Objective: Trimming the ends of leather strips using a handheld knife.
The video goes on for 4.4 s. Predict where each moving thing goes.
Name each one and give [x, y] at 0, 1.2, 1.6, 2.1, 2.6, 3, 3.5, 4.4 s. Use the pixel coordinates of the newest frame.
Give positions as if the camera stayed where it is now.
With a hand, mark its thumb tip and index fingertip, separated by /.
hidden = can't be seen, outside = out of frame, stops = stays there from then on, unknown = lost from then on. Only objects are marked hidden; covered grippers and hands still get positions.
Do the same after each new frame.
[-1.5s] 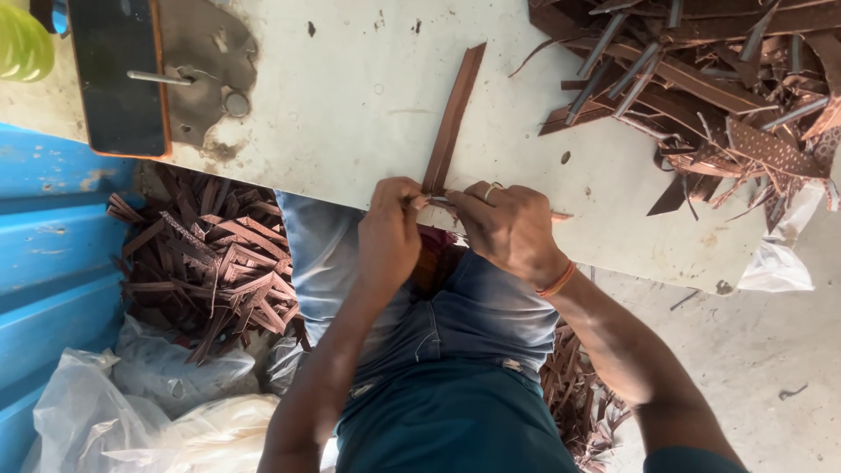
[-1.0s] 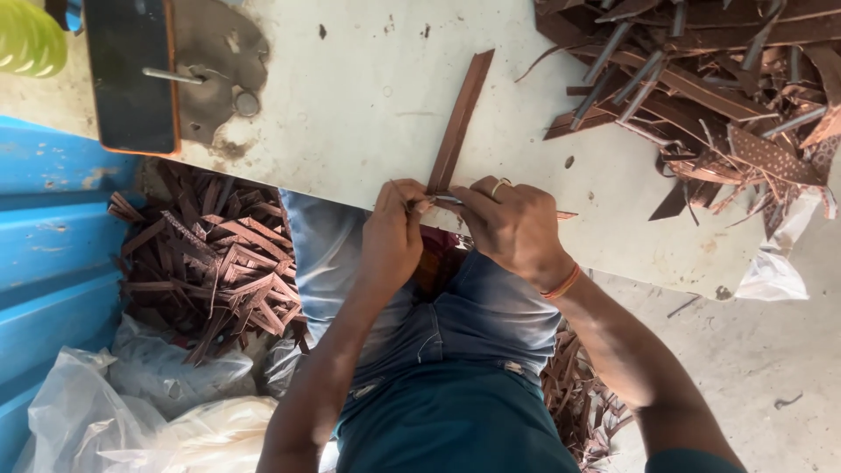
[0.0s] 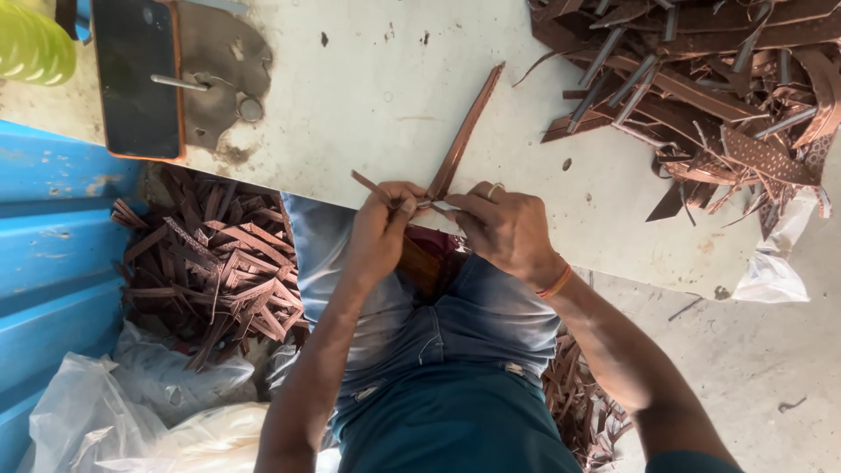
small metal thread snips: [447, 206] [456, 215] [494, 227] [613, 220] [745, 213] [610, 234] [522, 235] [459, 210]
V-shaped brown leather strap: [453, 155] [450, 161] [489, 165] [277, 313] hidden hidden hidden hidden
V-shaped brown leather strap: hidden hidden hidden hidden [770, 161] [577, 210] [423, 169] [453, 155]
left hand: [411, 198]/[418, 192] [395, 216]/[399, 209] [317, 216]/[333, 224] [425, 238]/[426, 232] [454, 246]/[446, 241] [499, 297]/[507, 252] [426, 196]/[416, 177] [441, 222]/[435, 189]
right hand: [450, 211]/[452, 201] [446, 220]/[453, 198] [476, 229]/[491, 204] [426, 276]/[418, 261] [756, 194]/[754, 197] [590, 217]/[581, 207] [512, 219]/[500, 225] [438, 213]/[445, 212]

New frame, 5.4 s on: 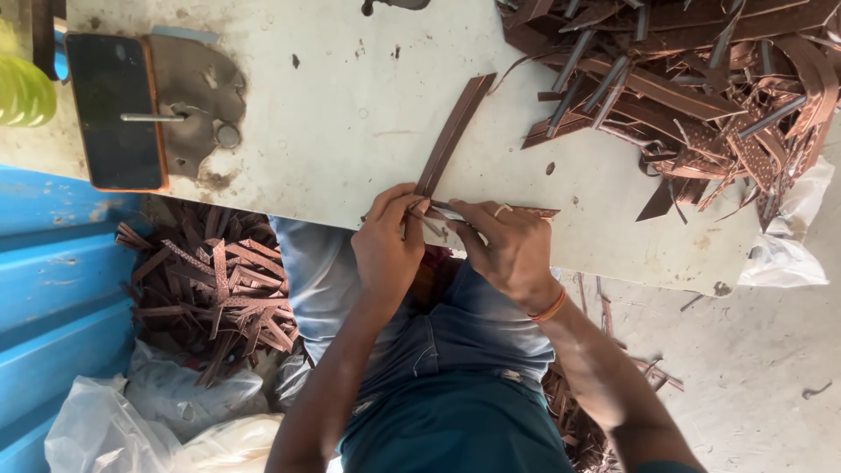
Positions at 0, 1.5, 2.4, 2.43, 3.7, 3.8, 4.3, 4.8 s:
left hand: [421, 206]/[420, 199] [420, 212]/[420, 208] [417, 208]/[416, 203] [418, 208]/[416, 202] [407, 204]/[414, 205] [408, 204]/[415, 205] [401, 208]/[402, 205] [402, 210]/[402, 205]
right hand: [453, 220]/[457, 204] [446, 215]/[445, 198] [449, 217]/[444, 202] [447, 217]/[444, 202] [441, 213]/[440, 199] stops

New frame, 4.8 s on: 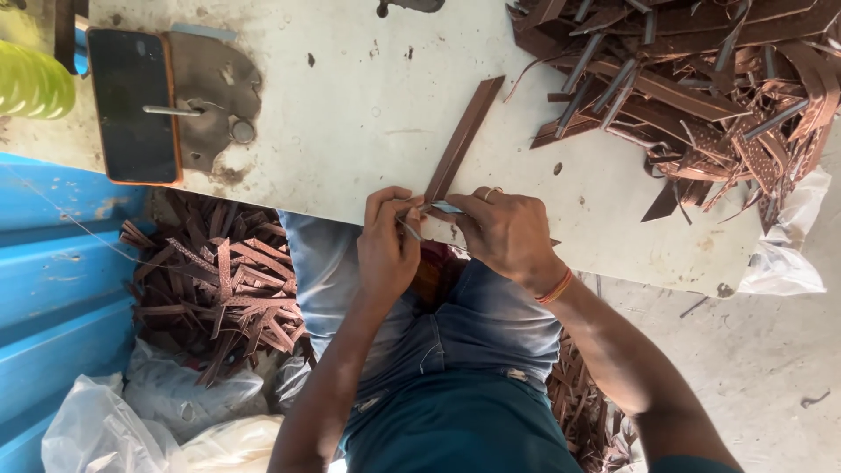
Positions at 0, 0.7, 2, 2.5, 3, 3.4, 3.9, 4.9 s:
small metal thread snips: [445, 208] [443, 212] [429, 210] [439, 207] [467, 229] [597, 231] [778, 234] [518, 244]
V-shaped brown leather strap: [451, 158] [448, 159] [433, 154] [443, 159] [458, 173] [318, 259] hidden hidden
V-shaped brown leather strap: hidden hidden hidden hidden hidden hidden [809, 165] [428, 172]
left hand: [414, 209]/[414, 205] [395, 203]/[404, 200] [379, 211]/[388, 208] [360, 231]/[367, 219] [384, 262]/[399, 257] [433, 236]/[436, 223] [435, 249]/[440, 243] [427, 211]/[410, 187]
right hand: [455, 212]/[448, 198] [443, 218]/[446, 203] [430, 218]/[430, 192] [437, 211]/[438, 200] [452, 239]/[452, 202] [492, 239]/[481, 201] [783, 241]/[787, 236] [496, 232]/[499, 221]

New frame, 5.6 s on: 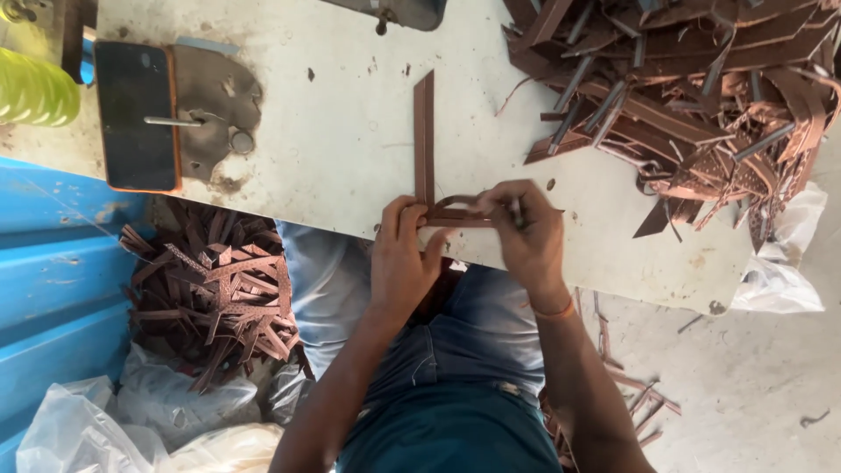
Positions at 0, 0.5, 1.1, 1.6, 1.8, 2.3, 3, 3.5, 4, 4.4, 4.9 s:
small metal thread snips: [515, 213] [496, 234] [480, 235] [459, 225] [457, 225] [459, 227] [459, 224] [459, 223] [475, 229] [485, 232] [490, 222]
V-shaped brown leather strap: [424, 177] [438, 172] [456, 174] [455, 169] [454, 170] [454, 170] [456, 172] [457, 173] [448, 177] [463, 183] [446, 163]
left hand: [442, 233]/[425, 209] [433, 220]/[432, 215] [438, 221]/[437, 219] [438, 219]/[437, 218] [436, 219]/[436, 217] [443, 227]/[435, 220] [437, 223]/[437, 219] [438, 225]/[439, 219] [420, 221]/[421, 215] [429, 221]/[427, 220] [448, 209]/[436, 211]
right hand: [490, 202]/[493, 197] [466, 236]/[484, 206] [468, 237]/[481, 212] [469, 234]/[470, 220] [470, 234]/[470, 223] [471, 236]/[472, 224] [476, 236]/[474, 226] [472, 234]/[471, 220] [478, 235]/[474, 227] [466, 233]/[480, 204] [470, 223]/[483, 198]

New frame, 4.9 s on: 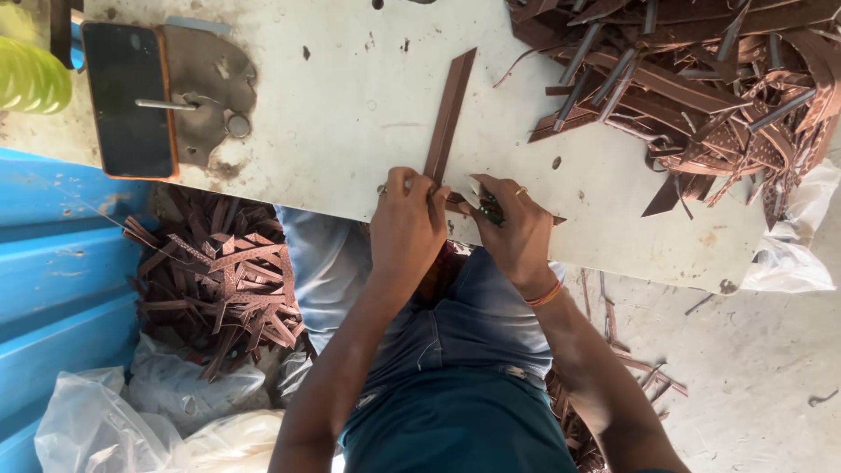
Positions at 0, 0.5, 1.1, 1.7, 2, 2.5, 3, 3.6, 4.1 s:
small metal thread snips: [486, 202] [459, 208] [443, 199] [442, 197] [448, 200] [450, 206] [454, 206] [450, 202] [451, 210]
V-shaped brown leather strap: [440, 142] [446, 149] [447, 148] [448, 147] [456, 158] [461, 160] stops
left hand: [443, 190]/[431, 193] [423, 197]/[421, 197] [417, 197]/[416, 196] [422, 203]/[419, 200] [417, 202]/[412, 203] [422, 202]/[417, 201] [419, 199]/[415, 199] [418, 204]/[417, 203] [405, 197]/[405, 203]
right hand: [466, 203]/[479, 177] [460, 214]/[467, 193] [462, 203]/[459, 199] [462, 199]/[450, 188] [461, 202]/[458, 196] [460, 212]/[455, 201] [461, 213]/[461, 199] [451, 210]/[454, 197] [454, 215]/[455, 200]

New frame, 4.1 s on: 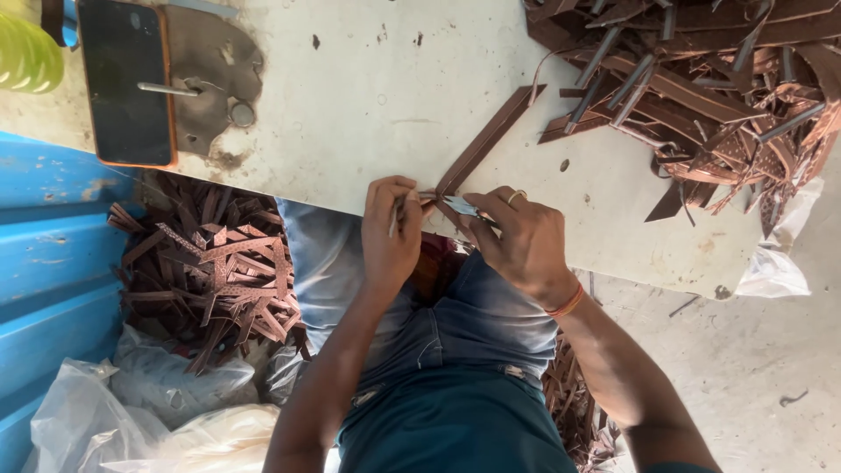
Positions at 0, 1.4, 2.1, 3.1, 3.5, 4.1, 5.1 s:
small metal thread snips: [464, 208] [461, 236] [682, 136] [579, 225] [468, 173] [464, 181] [467, 209]
V-shaped brown leather strap: [469, 160] [434, 166] [235, 261] hidden hidden hidden hidden
left hand: [415, 193]/[414, 198] [421, 243]/[421, 230] [451, 246]/[441, 229] [429, 187]/[425, 165] [438, 196]/[428, 172] [441, 195]/[422, 175] [421, 192]/[423, 180]
right hand: [466, 213]/[468, 197] [452, 245]/[460, 201] [704, 125]/[704, 117] [561, 212]/[556, 192] [475, 166]/[474, 160] [471, 182]/[460, 158] [444, 203]/[451, 186]

